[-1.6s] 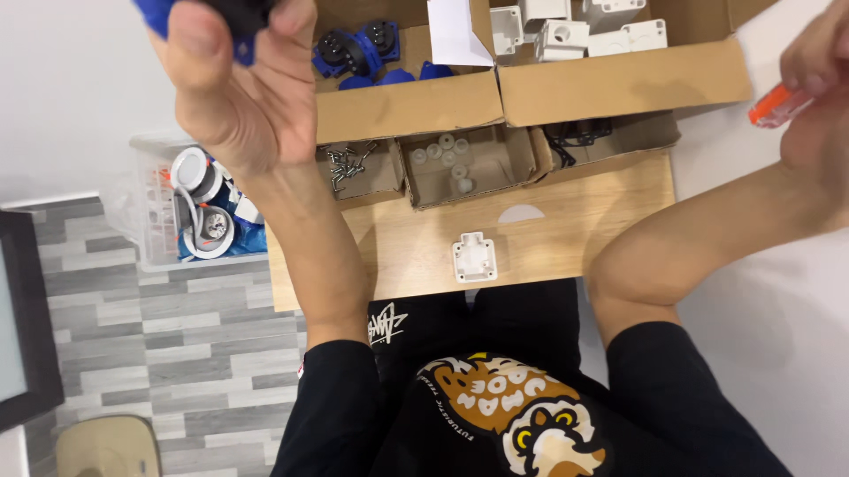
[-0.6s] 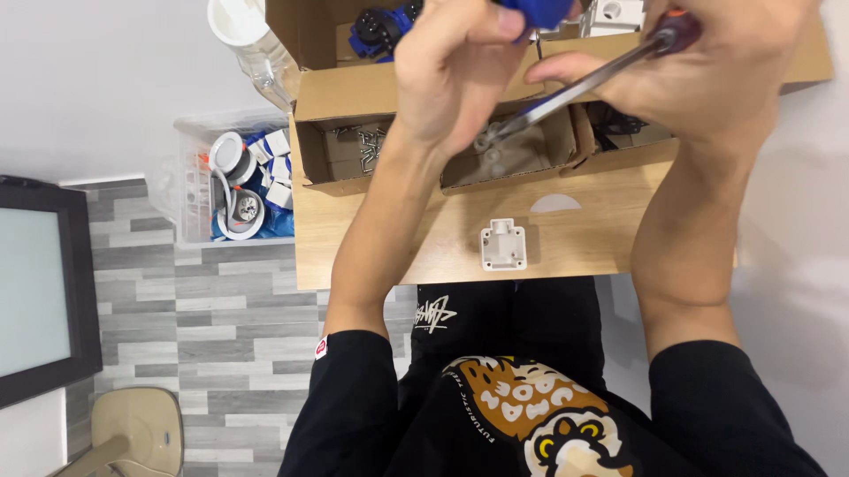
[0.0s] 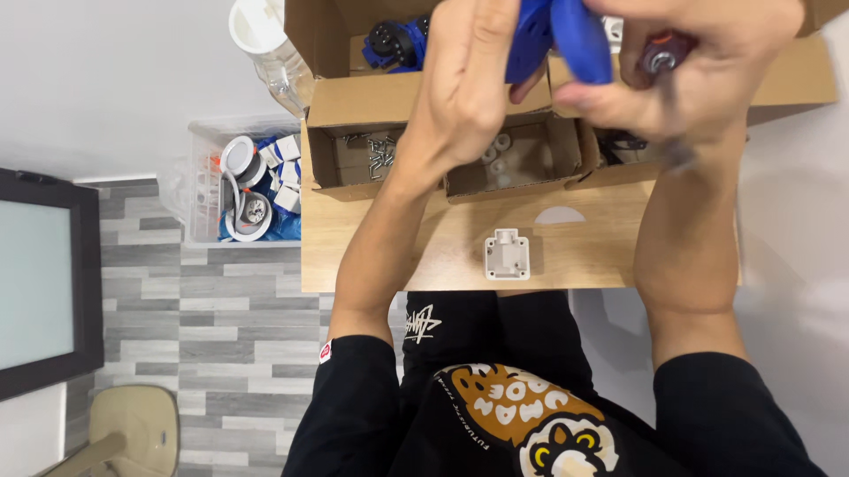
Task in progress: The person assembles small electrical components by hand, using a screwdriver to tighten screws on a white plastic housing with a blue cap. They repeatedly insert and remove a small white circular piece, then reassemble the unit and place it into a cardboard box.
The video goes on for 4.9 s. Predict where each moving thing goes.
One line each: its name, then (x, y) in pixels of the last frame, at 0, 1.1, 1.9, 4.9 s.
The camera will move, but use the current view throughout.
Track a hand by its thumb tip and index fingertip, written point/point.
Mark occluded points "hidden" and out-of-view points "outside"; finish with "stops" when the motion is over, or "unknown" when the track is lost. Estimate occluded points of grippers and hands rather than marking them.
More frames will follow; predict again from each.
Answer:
blue and black socket cap: (554, 34) (526, 42) (531, 27) hidden
orange-handled screwdriver: (663, 66) (639, 132) (676, 78) (608, 237)
left hand: outside/(516, 84) (515, 38)/outside (550, 52)/(536, 22) (458, 274)/(431, 247)
right hand: (560, 91)/(596, 6) (489, 124)/(547, 14) (590, 12)/outside (605, 233)/(604, 232)

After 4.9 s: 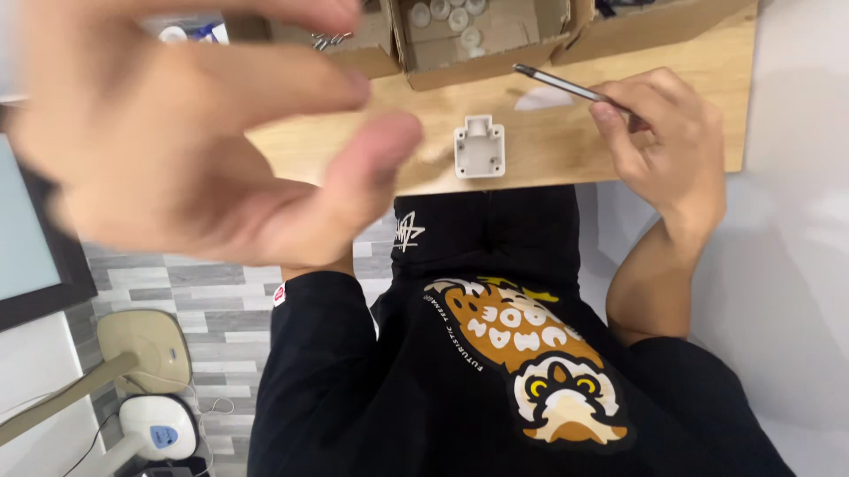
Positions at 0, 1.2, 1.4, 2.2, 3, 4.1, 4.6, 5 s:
orange-handled screwdriver: (604, 99) (663, 106) (658, 115) stops
white plastic housing: (479, 148) (475, 140) (475, 142) (488, 147) (495, 149) stops
thin white semicircular piece: (544, 99) (544, 99) (544, 99) (566, 164) stops
left hand: (394, 140)/(356, 105) (492, 169)/(456, 118) (486, 172)/(449, 128) (492, 164)/(480, 121) (499, 169)/(482, 127) stops
right hand: (601, 100)/(600, 99) (613, 88)/(614, 75) (545, 125)/(550, 99) (567, 162)/(549, 167) (524, 143)/(520, 137) (516, 147)/(514, 146) (518, 148)/(516, 143) (522, 152)/(517, 148)

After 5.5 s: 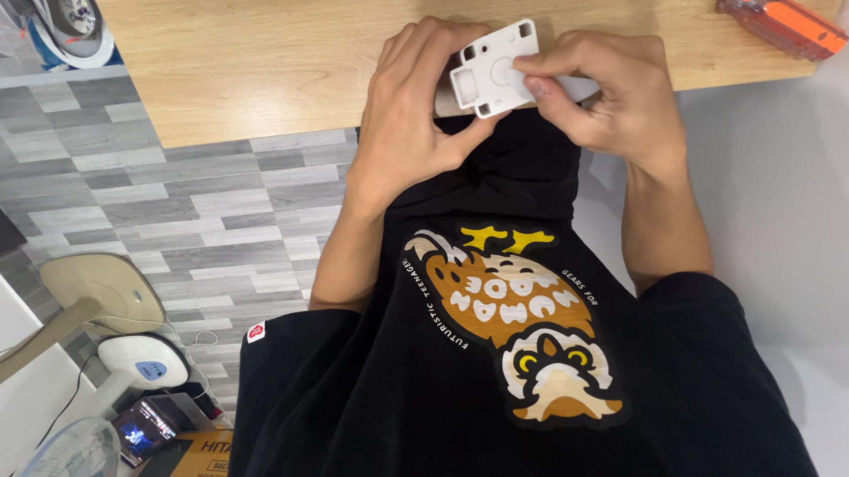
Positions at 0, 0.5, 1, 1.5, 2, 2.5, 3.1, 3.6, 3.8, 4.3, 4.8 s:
thin white semicircular piece: (577, 89) (578, 88) (575, 90) (556, 101) (553, 96) (552, 97) (556, 97) (557, 97) (558, 98) (552, 58) (551, 52)
right hand: (531, 70)/(525, 64) (529, 70)/(528, 65) (528, 68)/(527, 60) (511, 76)/(510, 75) (509, 71)/(505, 70) (508, 77)/(501, 73) (512, 78)/(505, 75) (510, 84)/(506, 80) (511, 85)/(505, 82) (508, 35)/(501, 40) (503, 35)/(500, 36)

